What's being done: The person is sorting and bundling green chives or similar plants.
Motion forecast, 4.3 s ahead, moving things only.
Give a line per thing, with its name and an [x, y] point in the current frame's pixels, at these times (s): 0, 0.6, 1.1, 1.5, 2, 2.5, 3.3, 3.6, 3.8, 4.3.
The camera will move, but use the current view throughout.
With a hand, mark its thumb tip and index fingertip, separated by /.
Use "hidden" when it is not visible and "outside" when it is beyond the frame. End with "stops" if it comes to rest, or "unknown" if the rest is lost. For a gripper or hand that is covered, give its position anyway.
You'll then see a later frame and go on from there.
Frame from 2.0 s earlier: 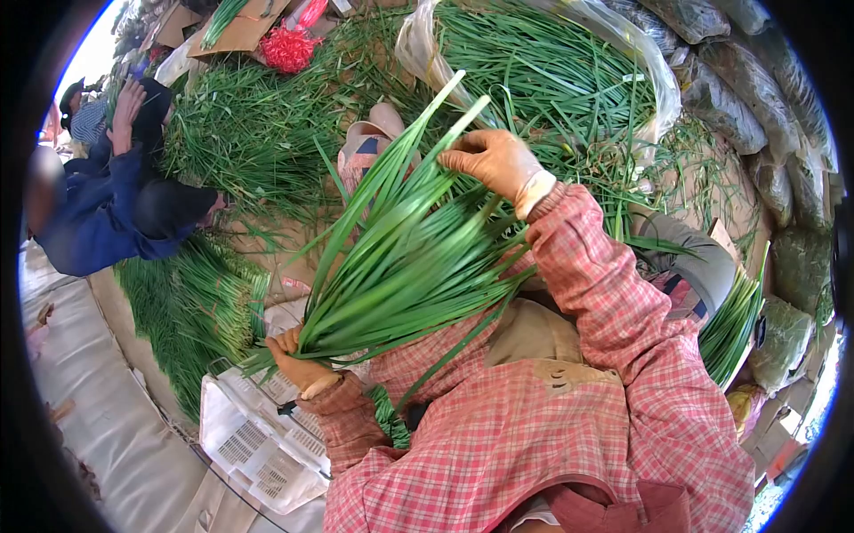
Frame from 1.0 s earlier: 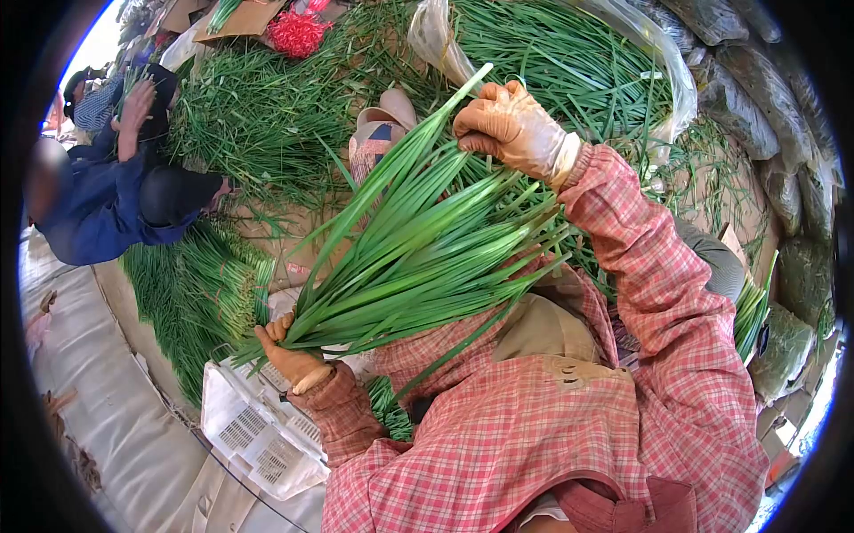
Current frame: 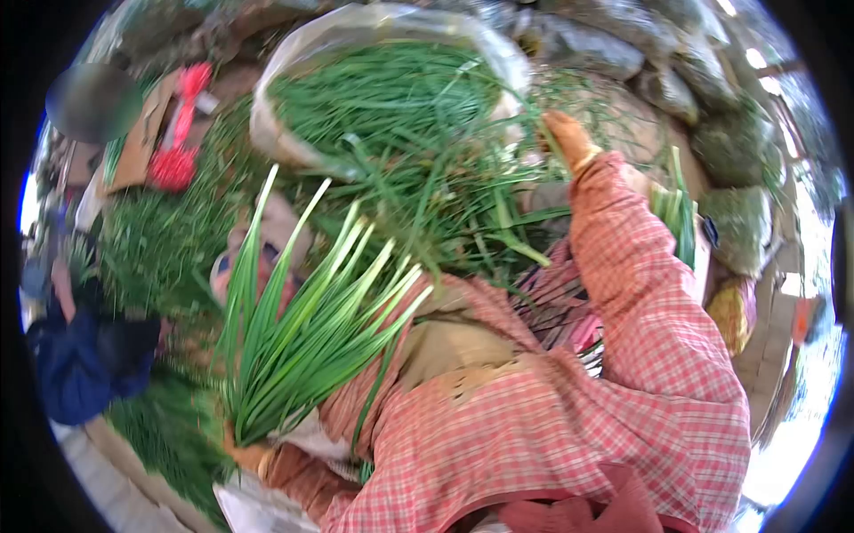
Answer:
bunch of green chives: [307, 333] [254, 380] [271, 361] [223, 379] [385, 251] [582, 114] [407, 245] [415, 245] [461, 275] [157, 171]
left hand: [229, 424]/[225, 414] [157, 412]/[175, 409] [164, 431]/[180, 436] [98, 430]/[135, 450] outside/[444, 505] [373, 368]/[359, 306] [376, 179]/[396, 152] [362, 187]/[397, 146] [377, 185]/[404, 167] [76, 163]/[79, 150]
right hand: [543, 118]/[539, 120] [269, 322]/[270, 311] [349, 216]/[351, 207] [434, 278]/[421, 252] [433, 104]/[280, 117] [632, 223]/[584, 228] [477, 196]/[472, 160] [242, 111]/[278, 125] [330, 202]/[351, 212] [561, 134]/[542, 122]

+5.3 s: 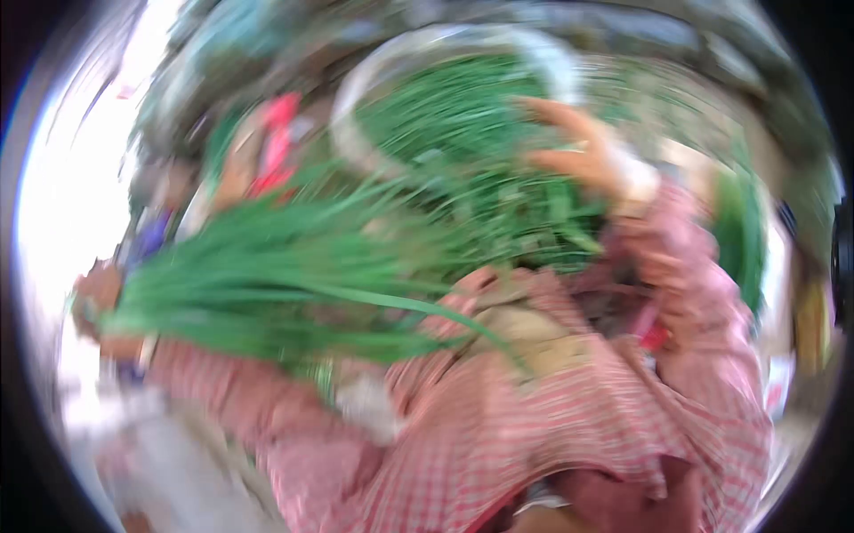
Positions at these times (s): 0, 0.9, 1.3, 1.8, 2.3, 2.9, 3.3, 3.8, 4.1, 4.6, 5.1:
bunch of green chives: [267, 280] [821, 311] [800, 316] [820, 314] [758, 249] [755, 251] [763, 261] [758, 260] [754, 255] [762, 263] [752, 254]
loose pile of green chives: [738, 233] [738, 233] [738, 233] [782, 286] [761, 303] hidden hidden hidden hidden hidden hidden
left hand: [80, 301]/[91, 296] [743, 109]/[732, 113] [751, 125]/[750, 128] [787, 176]/[789, 181] [770, 227]/[760, 186] [770, 242]/[751, 192] [768, 258]/[755, 205] unknown
right hand: [533, 156]/[520, 105] [814, 309]/[820, 285] [794, 314]/[798, 295] [814, 316]/[828, 301] [737, 241]/[764, 230] [766, 237]/[769, 231] [792, 298]/[791, 296] [773, 266]/[779, 257] [761, 251]/[764, 246] [778, 321]/[782, 317] [759, 252]/[765, 241]

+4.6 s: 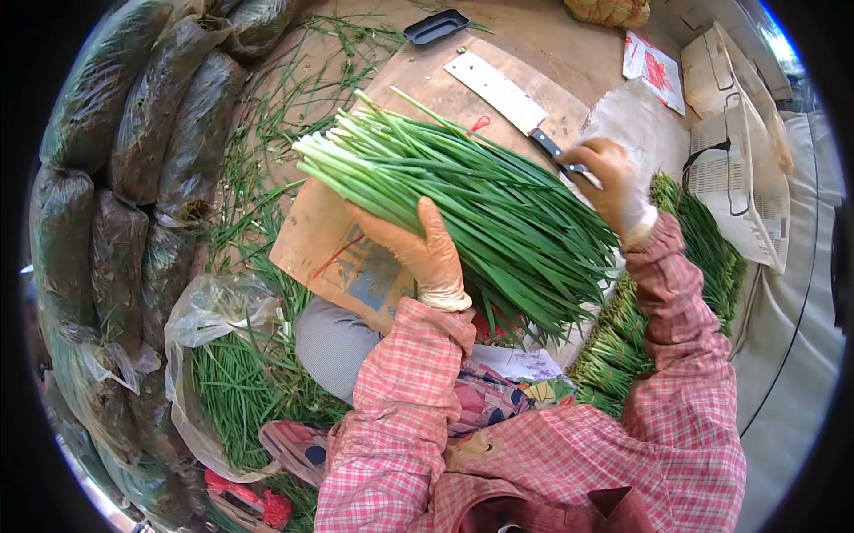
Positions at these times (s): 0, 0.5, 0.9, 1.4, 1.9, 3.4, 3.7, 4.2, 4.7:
bunch of green chives: [454, 200] [435, 206] [435, 207] [447, 204] [438, 221] [449, 210] [448, 205] [446, 211] [455, 211]
red tying string: [339, 255] [339, 255] [339, 255] [339, 255] [339, 255] [398, 202] [416, 203] [409, 187] [437, 159]
left hand: [429, 199]/[355, 196] [416, 211]/[352, 206] [415, 211]/[355, 206] [429, 204]/[354, 209] [375, 247]/[332, 220] [392, 212]/[395, 206] [403, 221]/[398, 218] [401, 200]/[399, 198] [432, 164]/[423, 166]
right hand: [572, 170]/[570, 160] [444, 169]/[429, 155] [448, 168]/[447, 162] [601, 182]/[609, 150] [383, 203]/[393, 134] [463, 123]/[479, 117] [461, 117]/[467, 118] [424, 159]/[435, 156] [439, 156]/[446, 156]

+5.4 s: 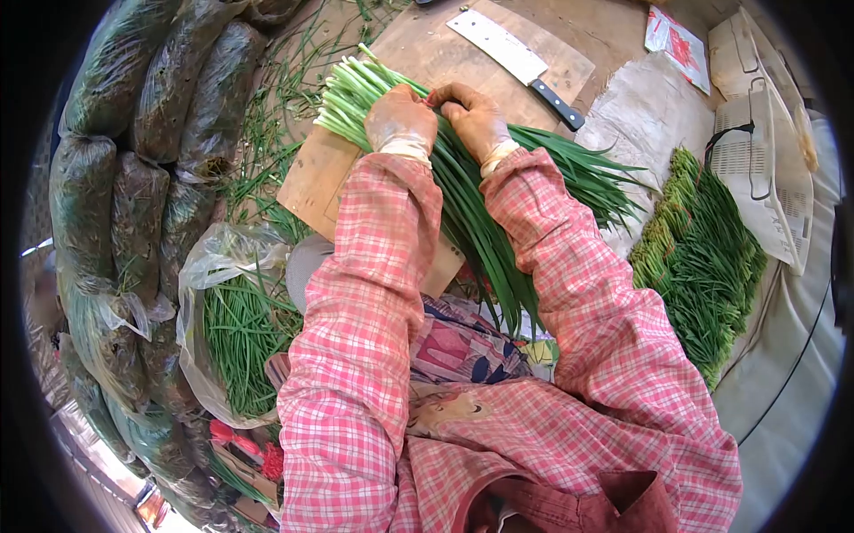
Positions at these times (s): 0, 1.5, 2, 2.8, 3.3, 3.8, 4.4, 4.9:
bunch of green chives: [454, 153] [483, 166] [430, 143] [270, 139] [342, 91] [477, 129] [432, 154] [419, 154]
red tying string: [428, 100] hidden [292, 297] [236, 352] hidden hidden [373, 203] [345, 192]
left hand: [422, 104]/[413, 105] [491, 115]/[457, 109] [331, 244]/[315, 140] [216, 171]/[222, 106] [320, 158]/[309, 119] [520, 98]/[485, 56] [383, 213]/[354, 154] [387, 174]/[359, 153]
right hand: [435, 107]/[436, 103] [419, 171]/[391, 160] [327, 266]/[334, 203] [311, 212]/[308, 93] [366, 177]/[338, 116] [508, 139]/[497, 121] [408, 193]/[406, 184] [359, 177]/[359, 177]

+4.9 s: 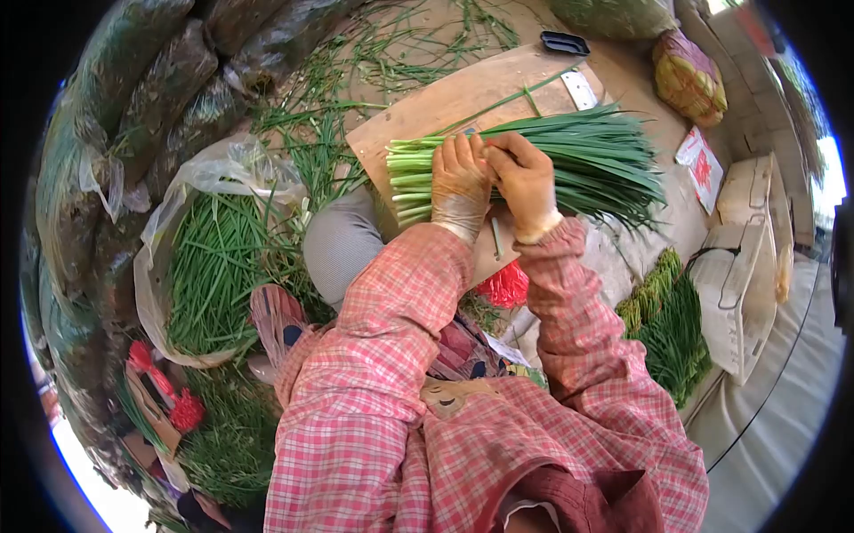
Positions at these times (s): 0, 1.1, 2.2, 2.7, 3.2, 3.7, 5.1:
bunch of green chives: [534, 163] [506, 164] [506, 165] [471, 173] [449, 177] [488, 185] [477, 154]
cleaver with black handle: [579, 91] [579, 91] [579, 91] [579, 91] [579, 91] [579, 91] [603, 211]
red tying string: [483, 157] [488, 162] [493, 170] hidden hidden hidden [494, 135]
left hand: [483, 165]/[473, 135] [420, 147]/[419, 140] [407, 151]/[388, 151] [440, 133]/[427, 139] [320, 158]/[323, 157] [510, 226]/[496, 201] [527, 207]/[567, 147]
right hand: [489, 153]/[487, 153] [492, 129]/[490, 125] [440, 145]/[430, 129] [437, 143]/[433, 133] [458, 105]/[449, 96] [473, 186]/[486, 150] [589, 270]/[600, 257]

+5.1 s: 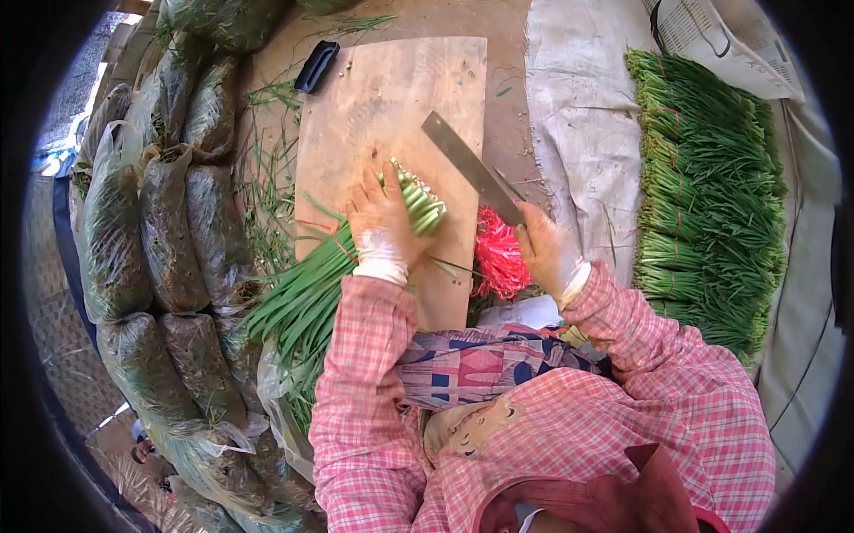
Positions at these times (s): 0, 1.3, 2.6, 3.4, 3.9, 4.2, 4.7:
bunch of green chives: [340, 266] [333, 260] [248, 317] [303, 390] [411, 512] [718, 531] [817, 240]
cleaver with black handle: [474, 169] [401, 166] [442, 40] [466, 43] stops
red tying string: [334, 240] [330, 232] hidden hidden outside outside hidden
left hand: [426, 233]/[387, 165] [414, 215]/[388, 180] [277, 315]/[221, 296] [306, 352]/[304, 340] outside/[115, 458] unknown
right hand: [521, 229]/[519, 207] [450, 208]/[456, 201] [472, 68]/[471, 54] [367, 194]/[368, 159] [477, 525]/outside outside/[732, 463] [833, 261]/[828, 235]

